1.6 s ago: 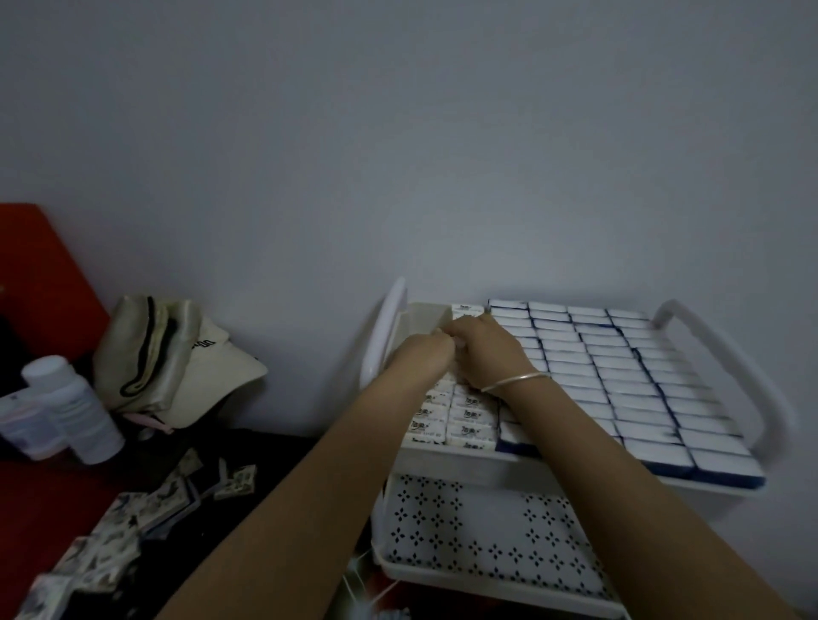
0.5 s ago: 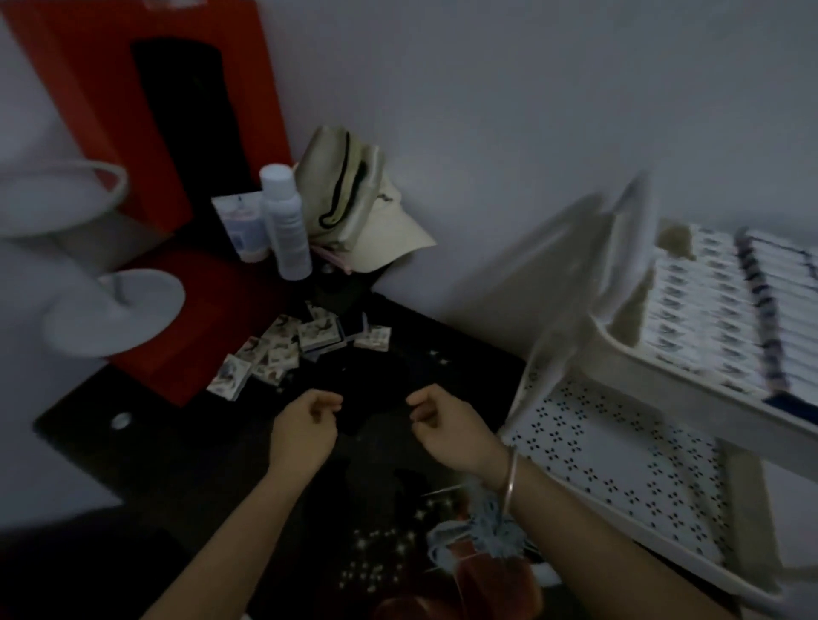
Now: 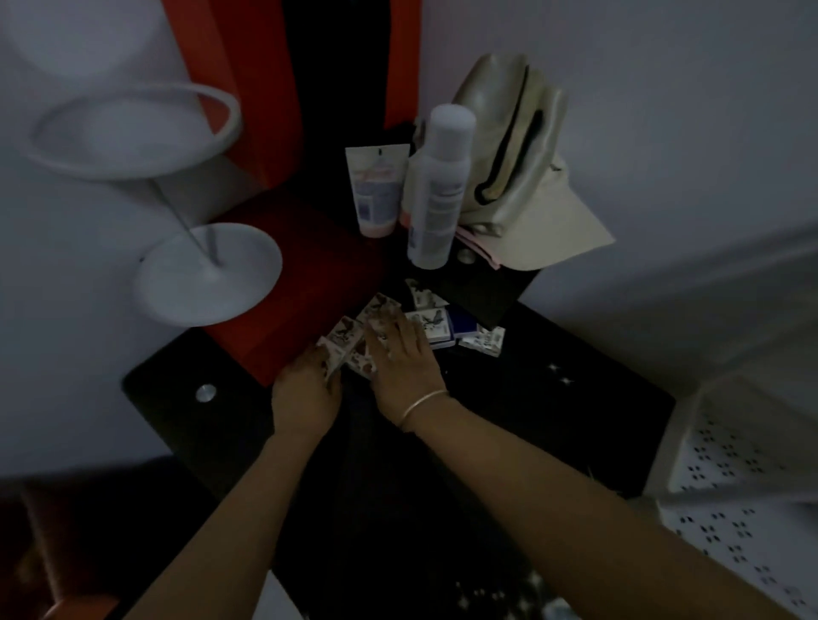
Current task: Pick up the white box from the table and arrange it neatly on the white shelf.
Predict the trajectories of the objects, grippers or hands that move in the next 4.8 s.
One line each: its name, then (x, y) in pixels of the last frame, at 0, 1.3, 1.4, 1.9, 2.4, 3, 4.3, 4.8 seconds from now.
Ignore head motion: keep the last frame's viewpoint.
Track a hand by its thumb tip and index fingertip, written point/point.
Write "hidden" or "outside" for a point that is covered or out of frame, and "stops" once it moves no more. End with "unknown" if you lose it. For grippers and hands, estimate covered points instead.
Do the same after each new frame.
white tissue pack with blue picture: (327, 357) (566, 390) (694, 362) outside outside hidden hidden hidden
white patterned tissue pack: (483, 340) (598, 432) (704, 419) outside outside hidden hidden hidden
left hand: (334, 376)/(326, 355) (564, 404)/(557, 361) (677, 372)/(659, 315) outside outside outside (397, 335)/(380, 307) (406, 331)/(401, 311)
right hand: (370, 371)/(374, 329) (627, 453)/(669, 430) (792, 458)/outside outside outside outside (423, 307)/(444, 298) (402, 314)/(406, 290)

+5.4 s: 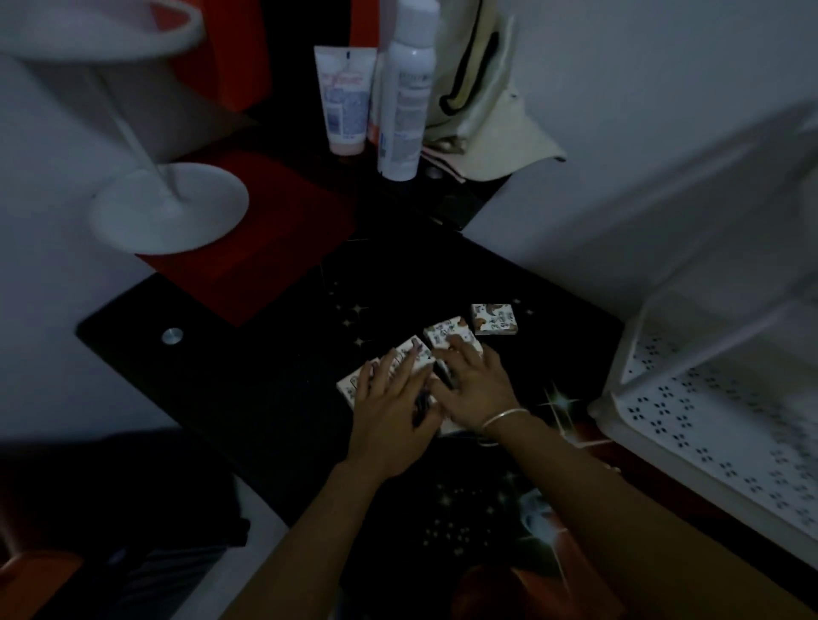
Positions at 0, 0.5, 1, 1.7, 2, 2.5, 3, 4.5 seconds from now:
white tissue pack with bird print: (357, 385) (390, 383) (377, 386) (486, 280) outside outside outside outside
white tissue pack with brown print: (493, 318) (534, 352) (533, 396) (647, 258) outside outside outside hidden
left hand: (438, 401)/(431, 364) (390, 397)/(398, 361) (358, 400)/(359, 370) (489, 281)/(483, 257) outside outside outside outside
right hand: (431, 383)/(431, 349) (527, 368)/(523, 352) (547, 411)/(557, 394) (632, 276)/(660, 220) outside outside outside outside

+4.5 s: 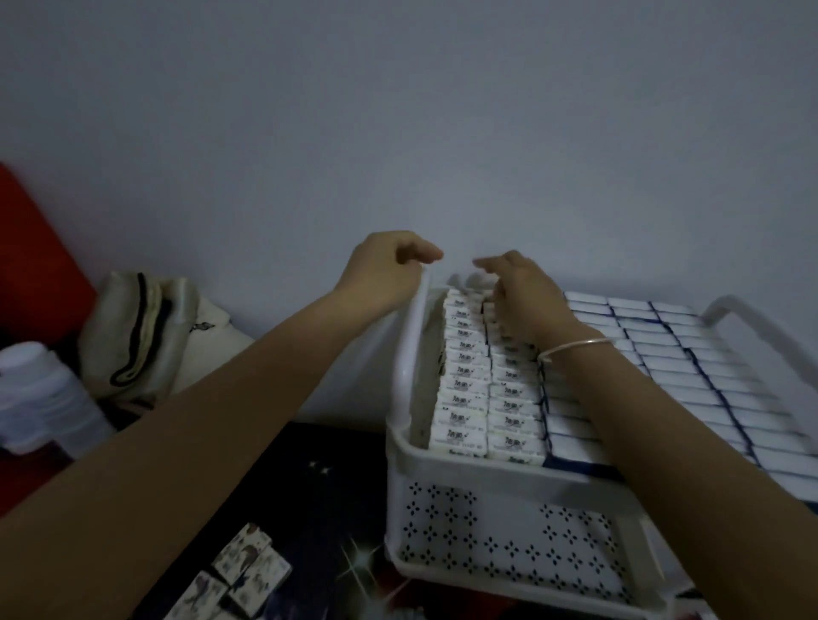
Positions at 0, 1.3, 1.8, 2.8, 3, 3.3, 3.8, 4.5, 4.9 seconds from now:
white tissue pack with brown print: hidden outside outside (476, 224) (469, 233) (474, 263) (463, 280) hidden hidden
white tissue pack with bird print: hidden outside outside (548, 256) (514, 244) (506, 264) (502, 276) (505, 288) hidden
left hand: (405, 263)/(442, 254) outside outside (481, 242)/(470, 195) (468, 242)/(469, 210) (468, 261)/(473, 246) (461, 283)/(463, 263) (457, 284)/(461, 289) (494, 300)/(447, 276)
right hand: (504, 288)/(477, 262) outside outside (536, 253)/(542, 226) (517, 252)/(519, 238) (509, 264)/(511, 247) (503, 280)/(507, 262) (533, 285)/(505, 271) (523, 299)/(491, 294)

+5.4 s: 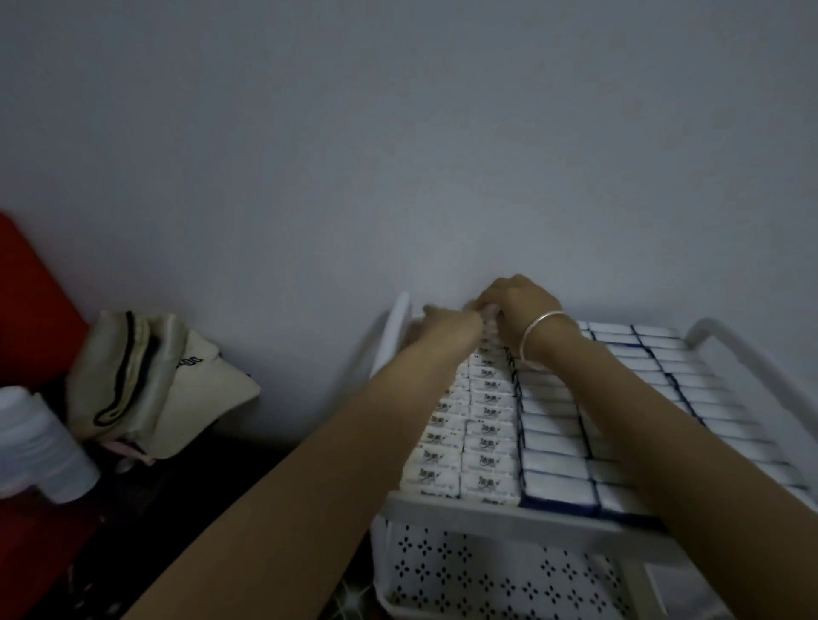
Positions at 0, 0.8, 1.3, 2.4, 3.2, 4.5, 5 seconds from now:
blue tissue pack: outside outside outside (394, 366) (407, 360) (402, 399) (396, 413)
blue tissue pack: hidden outside outside (484, 375) (436, 359) (428, 394) (417, 407)
left hand: (463, 315)/(438, 314) outside outside (391, 352)/(410, 349) (398, 342)/(418, 310) (416, 374)/(396, 394) (422, 358)/(394, 387)
right hand: (500, 312)/(473, 305) outside outside (469, 352)/(499, 324) (399, 387)/(420, 323) (395, 416)/(405, 358) (393, 442)/(399, 382)

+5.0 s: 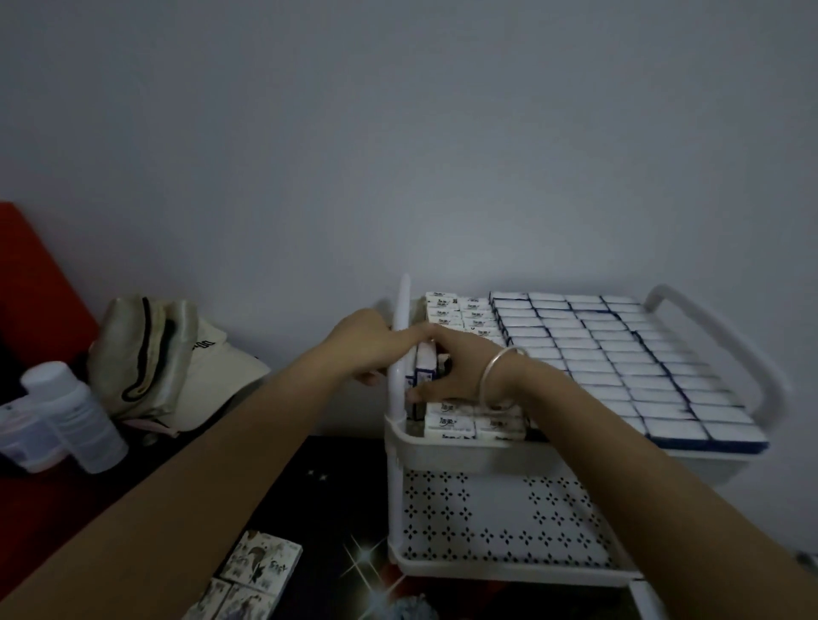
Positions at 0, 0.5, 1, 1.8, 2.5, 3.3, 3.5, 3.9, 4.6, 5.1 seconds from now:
blue tissue pack: (412, 366) (411, 384) stops
blue tissue pack: (426, 366) (425, 383) stops
white tissue pack with bird print: (210, 601) hidden hidden (208, 600) (197, 545) (460, 302) (472, 296) (443, 302) (419, 311) (414, 325)
white tissue pack with leaf print: (276, 565) (276, 565) (276, 565) (272, 558) (267, 533) (526, 335) (514, 322) (473, 308) (434, 313) (425, 325)
left hand: (430, 320)/(406, 348) (363, 307)/(407, 353) (328, 347)/(366, 361) (207, 612)/(186, 591) (208, 555)/(209, 537) (457, 318)/(443, 298) (466, 297)/(475, 296) (478, 316)/(446, 277) (364, 318)/(391, 327) (389, 291)/(401, 338)
right hand: (409, 392)/(409, 345) (414, 352)/(418, 353) (429, 342)/(440, 329) (264, 576)/(294, 529) (248, 538)/(273, 509) (513, 353)/(517, 307) (504, 336)/(523, 294) (473, 316)/(483, 233) (416, 332)/(424, 299) (402, 326)/(410, 324)

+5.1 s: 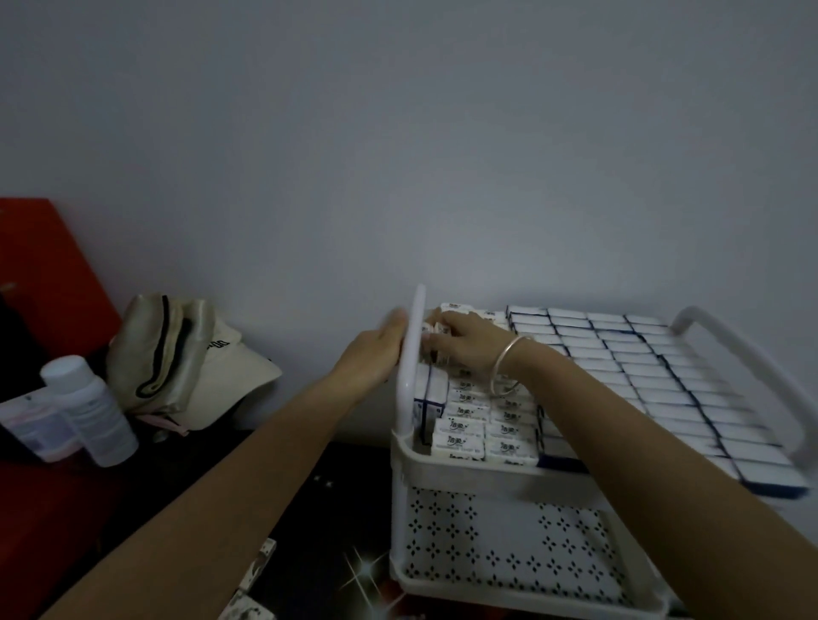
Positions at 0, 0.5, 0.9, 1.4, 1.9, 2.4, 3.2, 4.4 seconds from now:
white tissue pack with orange print: (259, 562) (259, 562) (259, 562) (259, 562) (258, 558) (252, 568) (455, 302) (433, 320)
white tissue pack with blue figure: (247, 610) (247, 610) (247, 610) (247, 610) (278, 618) (320, 557) (453, 342) (442, 323)
left hand: (402, 301)/(412, 349) (383, 298)/(417, 335) (262, 467)/(289, 475) (185, 609)/(203, 599) (261, 558)/(241, 565) (252, 585)/(245, 580) (442, 374)/(460, 348) (368, 273)/(405, 308)
right hand: (414, 338)/(423, 335) (432, 343)/(430, 329) (386, 489)/(384, 511) outside/(272, 598) outside/(295, 605) (318, 568)/(327, 564) (453, 355)/(436, 363) (422, 303)/(443, 314)

